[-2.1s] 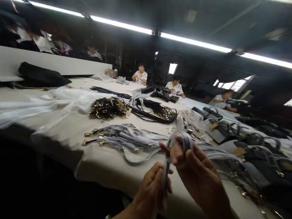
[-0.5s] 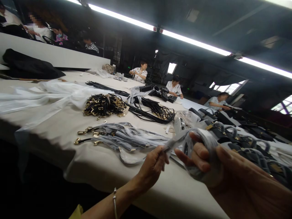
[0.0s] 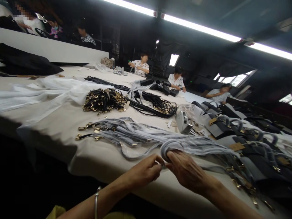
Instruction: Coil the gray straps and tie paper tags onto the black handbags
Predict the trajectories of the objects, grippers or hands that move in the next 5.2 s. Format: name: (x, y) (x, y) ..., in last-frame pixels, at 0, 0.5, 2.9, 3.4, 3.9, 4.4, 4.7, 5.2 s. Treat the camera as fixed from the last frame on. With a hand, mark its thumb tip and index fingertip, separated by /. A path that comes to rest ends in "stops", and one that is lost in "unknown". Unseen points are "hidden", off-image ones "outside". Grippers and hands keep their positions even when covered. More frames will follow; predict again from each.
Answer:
gray strap in translucent sleeve: (170, 149) (165, 159) (159, 147) (166, 146) (165, 153) (165, 154) (167, 155) (164, 156)
small paper strip: hidden hidden (183, 127) (169, 153) (161, 153) (163, 161) (165, 166) (166, 159)
left hand: (165, 168)/(163, 168) (157, 167)/(155, 165) (157, 153)/(157, 154) (163, 150)/(163, 153) (158, 161)/(159, 163) (160, 161)/(165, 157) (161, 157)/(165, 156) (160, 160)/(167, 164)
right hand: (169, 164)/(168, 165) (163, 175)/(162, 172) (180, 125)/(181, 128) (170, 154)/(170, 160) (169, 163)/(164, 159) (170, 165)/(169, 164) (168, 177)/(166, 163) (166, 159)/(168, 158)

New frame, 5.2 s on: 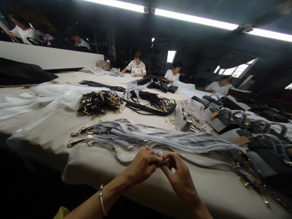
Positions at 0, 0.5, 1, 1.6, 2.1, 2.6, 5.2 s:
gray strap in translucent sleeve: (161, 158) (158, 161) (158, 164) (161, 143) (160, 137) (156, 132) hidden
small paper strip: (162, 161) (161, 161) (159, 160) (157, 141) (155, 136) (153, 131) hidden
left hand: (156, 163)/(164, 167) (159, 169)/(160, 164) (161, 161)/(161, 158) (159, 136)/(156, 141) (156, 132)/(154, 137) (153, 128)/(152, 131) (136, 160)/(140, 160)
right hand: (162, 162)/(164, 160) (161, 162)/(160, 164) (165, 165)/(159, 161) (193, 117)/(193, 120) (188, 117)/(188, 119) (188, 126)/(187, 129) (135, 109)/(139, 109)

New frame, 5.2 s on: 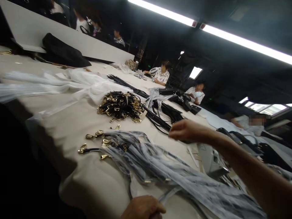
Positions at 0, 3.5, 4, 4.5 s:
gray strap in translucent sleeve: (168, 195) hidden outside hidden

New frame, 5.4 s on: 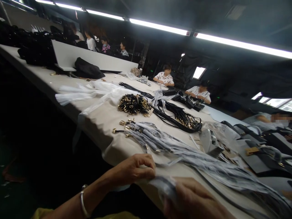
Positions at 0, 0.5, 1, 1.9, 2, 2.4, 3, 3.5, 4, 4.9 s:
gray strap in translucent sleeve: (164, 186) (172, 137) (165, 176) (179, 144) (180, 147) (183, 158) (189, 190) (209, 198) (201, 190) (186, 169)
left hand: (159, 173)/(154, 179) (157, 173)/(162, 185) (157, 169)/(151, 174) (175, 168)/(178, 179) (172, 180)/(173, 175) (167, 170)/(163, 179) (181, 185)/(179, 188) (203, 199)/(195, 193) (200, 192)/(191, 186) (186, 177)/(188, 177)
right hand: (176, 182)/(168, 208) (169, 145)/(166, 143) (170, 169)/(163, 198) (176, 155)/(173, 155) (177, 159)/(177, 162) (178, 174)/(184, 175) (196, 191)/(194, 212) (210, 184)/(215, 212) (207, 175)/(196, 194) (190, 177)/(190, 183)

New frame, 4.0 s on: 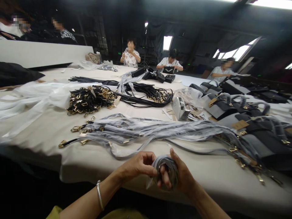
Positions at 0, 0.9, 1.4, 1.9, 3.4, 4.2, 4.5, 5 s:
gray strap in translucent sleeve: (164, 168) (156, 148) (157, 149) (158, 149) (154, 151) (154, 151) (155, 155) (152, 153)
small paper strip: hidden hidden hidden (166, 111) (150, 152) (150, 149) (153, 153) (154, 155)
left hand: (159, 176)/(156, 168) (156, 157)/(159, 155) unknown
right hand: (171, 149)/(161, 174) (160, 154)/(162, 159) unknown

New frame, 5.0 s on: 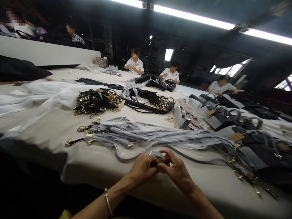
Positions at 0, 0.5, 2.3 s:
gray strap in translucent sleeve: (156, 157) (159, 160) (156, 133)
small paper strip: (158, 159) (160, 159) (150, 131)
left hand: (159, 168)/(159, 169) (160, 161)/(157, 158) (151, 132)/(150, 133)
right hand: (160, 165)/(159, 155) (164, 159)/(161, 164) unknown

